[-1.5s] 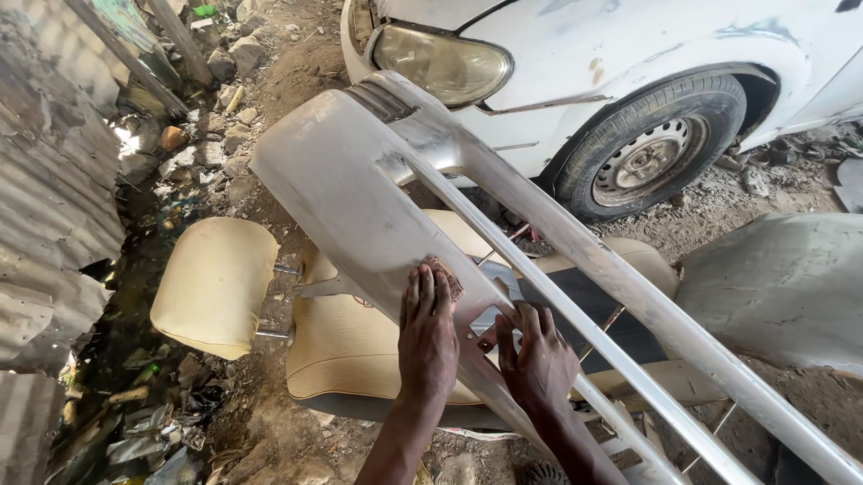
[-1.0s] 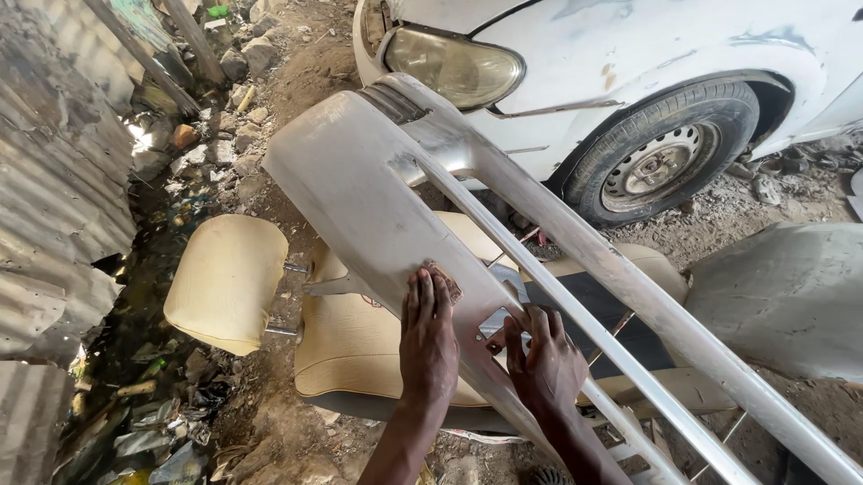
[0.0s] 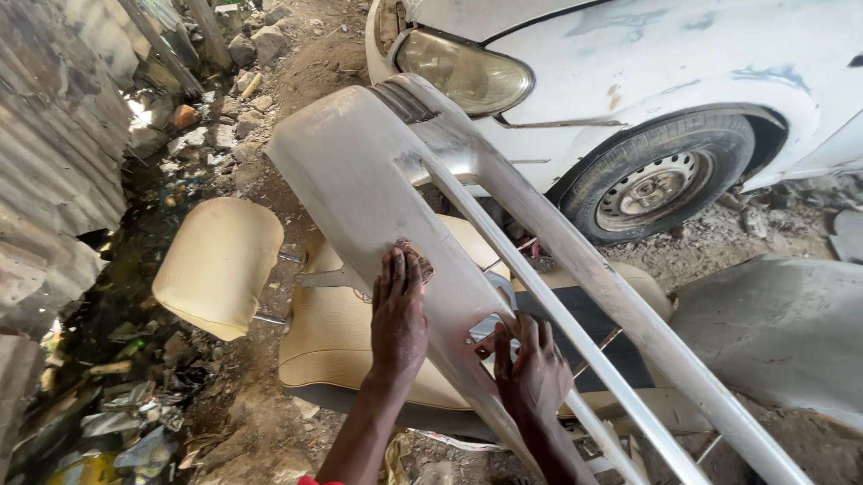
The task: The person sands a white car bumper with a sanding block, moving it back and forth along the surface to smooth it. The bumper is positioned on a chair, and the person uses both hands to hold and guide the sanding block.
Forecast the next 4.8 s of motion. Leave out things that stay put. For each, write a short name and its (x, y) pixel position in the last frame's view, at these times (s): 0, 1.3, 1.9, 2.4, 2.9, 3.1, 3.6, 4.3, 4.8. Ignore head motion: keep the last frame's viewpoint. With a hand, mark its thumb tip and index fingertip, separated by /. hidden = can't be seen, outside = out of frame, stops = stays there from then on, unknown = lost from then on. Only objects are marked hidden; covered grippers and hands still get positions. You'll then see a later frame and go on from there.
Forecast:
small brown sanding block: (414, 261) (417, 259) (418, 260) (426, 245) (432, 253) (417, 227) (418, 227) (426, 242) (420, 237)
white car bumper: (434, 242) (434, 245) (432, 239) (428, 226) stops
left hand: (412, 296)/(412, 255) (433, 279)/(416, 252) (442, 281)/(417, 253) (455, 270)/(422, 238) (468, 283)/(430, 247) (449, 257)/(411, 218) (450, 253)/(413, 219) (473, 279)/(426, 238) (464, 266)/(412, 224)
right hand: (501, 329)/(514, 322) (508, 330)/(535, 332) (496, 316)/(518, 317) (499, 315)/(515, 323) (499, 317)/(514, 323) (498, 317)/(514, 326) (499, 318)/(515, 321) (498, 318)/(516, 325) (499, 319)/(516, 332)

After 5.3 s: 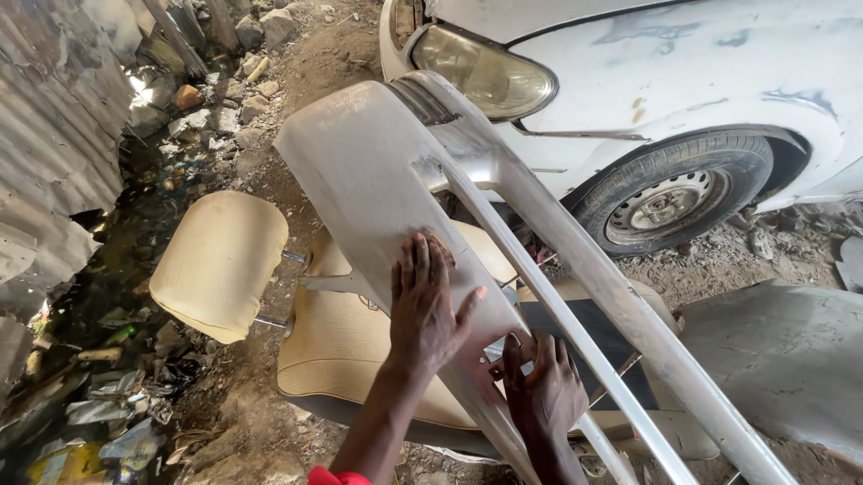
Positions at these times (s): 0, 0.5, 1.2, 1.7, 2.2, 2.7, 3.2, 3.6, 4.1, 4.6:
small brown sanding block: (436, 251) (443, 253) (454, 251) (453, 242) (451, 237) (433, 215) (450, 227) (467, 280) (436, 278) (436, 273)
left hand: (483, 287)/(430, 237) (487, 290)/(437, 238) (504, 283)/(452, 240) (502, 275)/(452, 232) (498, 263)/(446, 225) (479, 235)/(429, 206) (492, 252)/(447, 209) (513, 320)/(465, 270) (483, 306)/(430, 270) (488, 304)/(433, 261)

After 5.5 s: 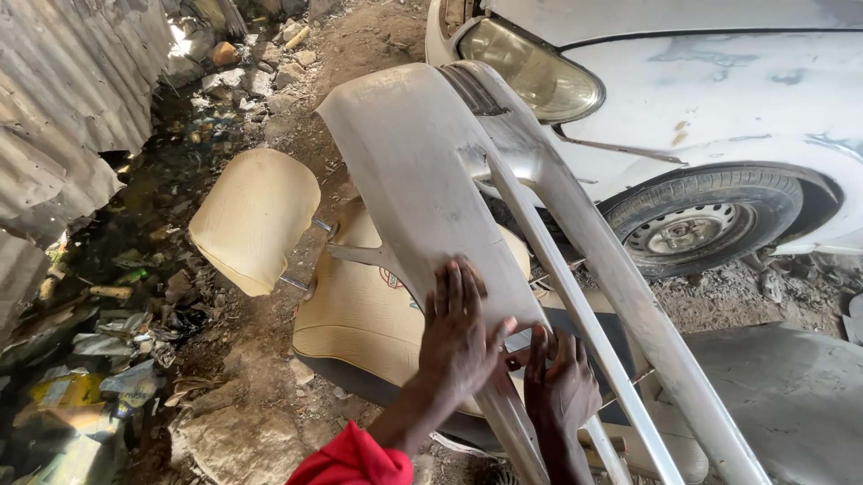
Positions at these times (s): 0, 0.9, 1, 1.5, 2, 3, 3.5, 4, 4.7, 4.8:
small brown sanding block: (467, 278) (468, 297) (455, 276) (472, 305) (472, 309) stops
left hand: (515, 318)/(462, 263) (528, 340)/(470, 283) (513, 316)/(455, 262) (526, 345)/(471, 291) (488, 339)/(472, 311) (464, 335)/(469, 300) (461, 329)/(467, 292) (468, 331)/(471, 302) (457, 331)/(467, 301) (466, 329)/(466, 294)
right hand: (539, 329)/(549, 350) (542, 328)/(551, 344) (543, 329)/(549, 346) (541, 327)/(549, 345) (540, 330)/(547, 342) (540, 329)/(545, 342) (547, 334)/(558, 340) (555, 335)/(558, 346) (568, 336)/(570, 351) (568, 344)/(565, 351)

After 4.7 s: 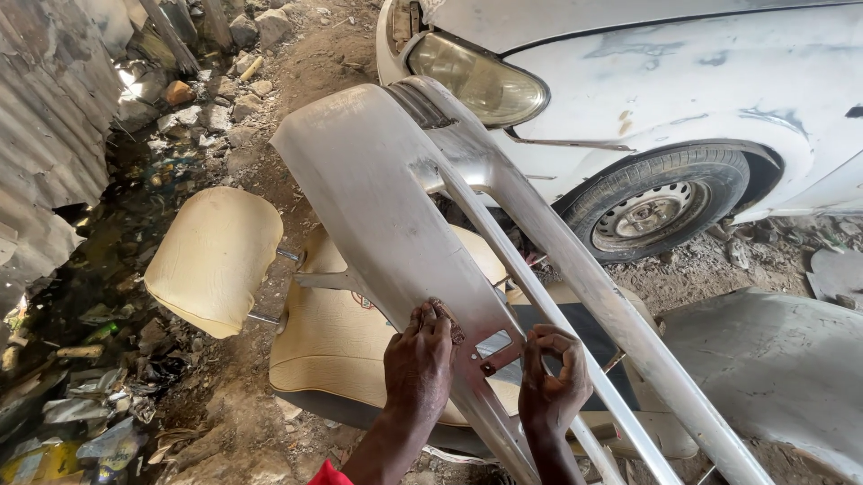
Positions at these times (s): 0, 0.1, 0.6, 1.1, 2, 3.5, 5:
small brown sanding block: (446, 323) (446, 324) (448, 324) (444, 322) (448, 317) (471, 333) (469, 331)
white car bumper: (444, 244) (443, 244) (444, 243) (445, 244) (447, 241) (463, 257) (455, 259)
left hand: (432, 342)/(438, 311) (440, 339)/(436, 305) (439, 340)/(440, 318) (444, 359)/(438, 308) (457, 364)/(457, 310) (454, 366)/(484, 333) (449, 364)/(450, 335)
right hand: (534, 333)/(537, 347) (535, 340)/(532, 348) (526, 356)/(530, 367) (523, 341)/(524, 327) (512, 333)/(517, 331) (510, 334)/(517, 333) (456, 351)/(475, 321)

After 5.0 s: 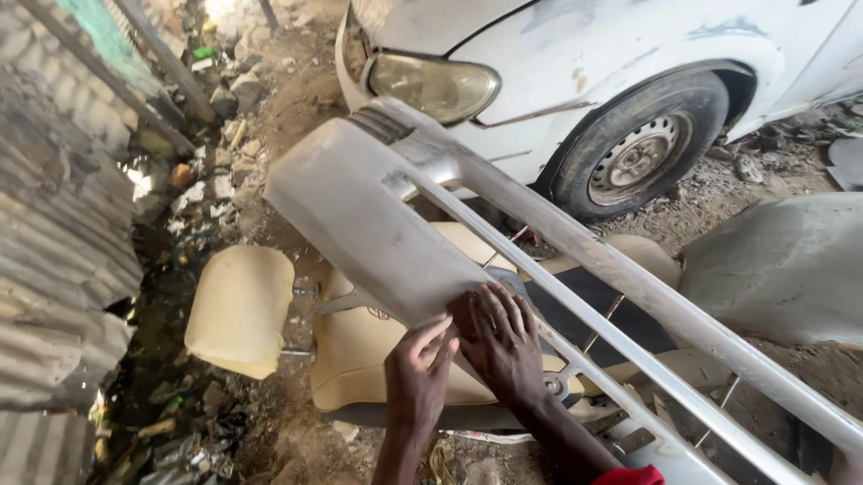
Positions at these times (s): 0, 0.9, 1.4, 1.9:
small brown sanding block: (468, 309) (475, 328) (455, 307) (473, 320)
white car bumper: (438, 249) (450, 248) (441, 237) (455, 270)
left hand: (455, 341)/(451, 316) (441, 339)/(458, 354) (429, 328)/(453, 330) (421, 326)/(447, 340)
right hand: (462, 330)/(470, 298) (476, 355)/(460, 330) (464, 340)/(446, 304) (482, 348)/(464, 315)

